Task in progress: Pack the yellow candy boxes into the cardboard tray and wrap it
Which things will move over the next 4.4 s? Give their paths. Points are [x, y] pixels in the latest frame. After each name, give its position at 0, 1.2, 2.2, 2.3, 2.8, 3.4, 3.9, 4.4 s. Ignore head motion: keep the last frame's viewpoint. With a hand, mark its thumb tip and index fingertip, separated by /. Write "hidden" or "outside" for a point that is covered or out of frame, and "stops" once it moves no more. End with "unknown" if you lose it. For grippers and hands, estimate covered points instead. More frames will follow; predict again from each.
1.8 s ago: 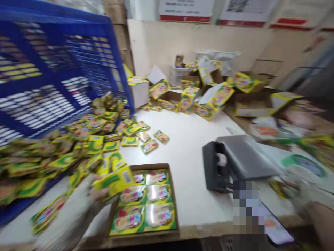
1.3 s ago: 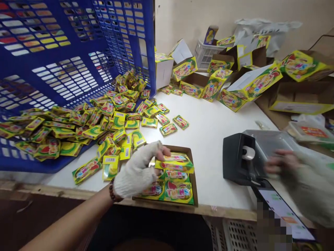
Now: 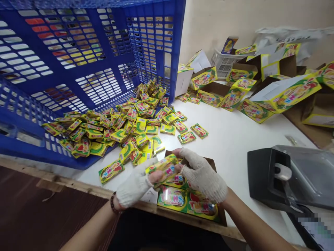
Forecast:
yellow candy box: hidden [173, 165] [193, 166] hidden hidden hidden hidden hidden
yellow candy box: hidden [132, 154] [134, 151] [146, 154] [190, 155] [196, 171] [208, 168] [202, 161]
right hand: [180, 163]/[174, 153] [185, 153]/[182, 144] [194, 173]/[191, 169] [186, 164]/[185, 165] [204, 152]/[199, 138] [193, 156]/[187, 141] [210, 158]/[206, 149] [208, 154]/[205, 154]

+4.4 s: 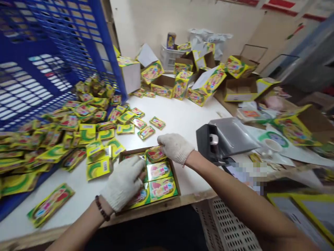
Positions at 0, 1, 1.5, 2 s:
yellow candy box: [156, 153] [150, 161] [151, 161] [152, 160]
yellow candy box: [99, 168] [114, 176] [123, 180] [136, 200]
left hand: [142, 170]/[144, 169] [106, 173]/[112, 168] [108, 189]/[111, 175] unknown
right hand: [160, 145]/[159, 146] [156, 154]/[149, 152] [125, 179]/[109, 173] [140, 193]/[139, 197]

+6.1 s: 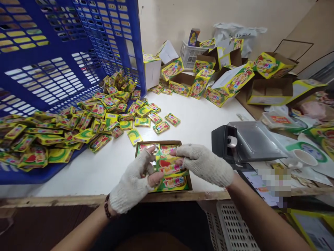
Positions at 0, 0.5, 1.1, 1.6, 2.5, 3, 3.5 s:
yellow candy box: [170, 165] [168, 159] [170, 180] [173, 182] stops
yellow candy box: [135, 137] [135, 137] [134, 136] [121, 136] [174, 161] [172, 164] [172, 164]
yellow candy box: [117, 131] [117, 131] [117, 131] [117, 131] [117, 130] [151, 143] [175, 135]
left hand: [159, 167]/[155, 147] [167, 165]/[164, 151] [136, 142]/[137, 133] [119, 132]/[119, 133] [120, 129]/[116, 122] [143, 143]/[140, 135] [166, 143]/[160, 141]
right hand: [177, 155]/[170, 151] [177, 154]/[175, 143] [174, 169]/[170, 173] [177, 185]/[175, 185] [179, 154]/[177, 145] [175, 160]/[174, 162] [180, 133]/[174, 127]

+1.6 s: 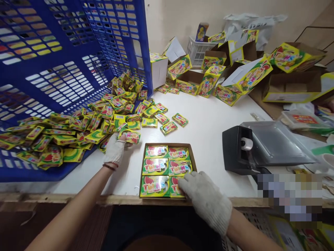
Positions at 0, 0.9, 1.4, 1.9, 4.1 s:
yellow candy box: [129, 137] [183, 164] [180, 167] stops
yellow candy box: [125, 132] [124, 131] [158, 145] [184, 137] hidden
left hand: [127, 133]/[126, 134] [127, 130]/[124, 123] [151, 145]/[148, 136] [175, 146]/[168, 143] [173, 129]/[172, 123]
right hand: [186, 188]/[184, 188] [188, 157]/[185, 147] [183, 163]/[183, 165] [190, 135]/[183, 129] [287, 218]/[292, 207]

